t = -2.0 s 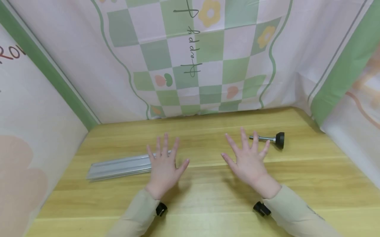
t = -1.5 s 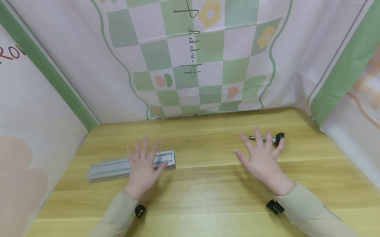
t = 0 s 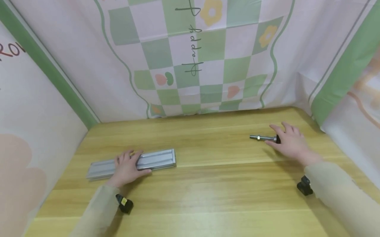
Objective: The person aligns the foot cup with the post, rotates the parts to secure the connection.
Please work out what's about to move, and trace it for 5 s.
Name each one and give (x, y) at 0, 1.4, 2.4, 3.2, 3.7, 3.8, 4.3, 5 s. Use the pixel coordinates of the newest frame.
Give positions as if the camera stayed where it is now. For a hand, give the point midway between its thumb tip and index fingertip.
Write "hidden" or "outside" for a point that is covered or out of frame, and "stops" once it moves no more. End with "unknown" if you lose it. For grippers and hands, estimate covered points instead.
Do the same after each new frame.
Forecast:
silver aluminum profile post: (133, 165) (133, 164) (134, 164) (145, 162) (152, 163) (153, 164) (158, 163) (159, 163)
black foot cup with threaded bolt: (271, 139) (267, 139) (256, 144) (244, 153) (239, 151) (237, 150) (232, 146) (227, 148)
left hand: (154, 160) (154, 161) (163, 162) (173, 161) (178, 162) (179, 163) (185, 163) (185, 162)
right hand: (275, 133) (276, 141) (269, 132) (256, 142) (251, 140) (249, 138) (243, 136) (238, 139)

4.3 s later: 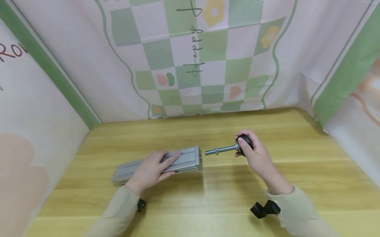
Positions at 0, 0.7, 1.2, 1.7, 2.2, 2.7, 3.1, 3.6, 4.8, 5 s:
black foot cup with threaded bolt: (233, 148) (228, 149) stops
right hand: (244, 137) (239, 140) (237, 143) (244, 150) (247, 151) (246, 147) (244, 145) (245, 149) (245, 144) (245, 144)

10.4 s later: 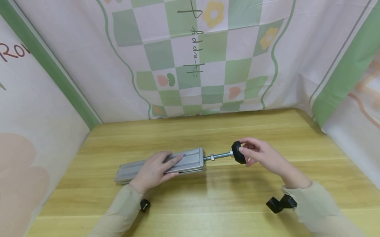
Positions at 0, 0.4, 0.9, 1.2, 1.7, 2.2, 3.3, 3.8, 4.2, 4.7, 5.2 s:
right hand: (247, 146) (246, 145) (247, 154) (247, 154) (246, 152) (246, 147) (246, 156) (246, 153) (246, 150) stops

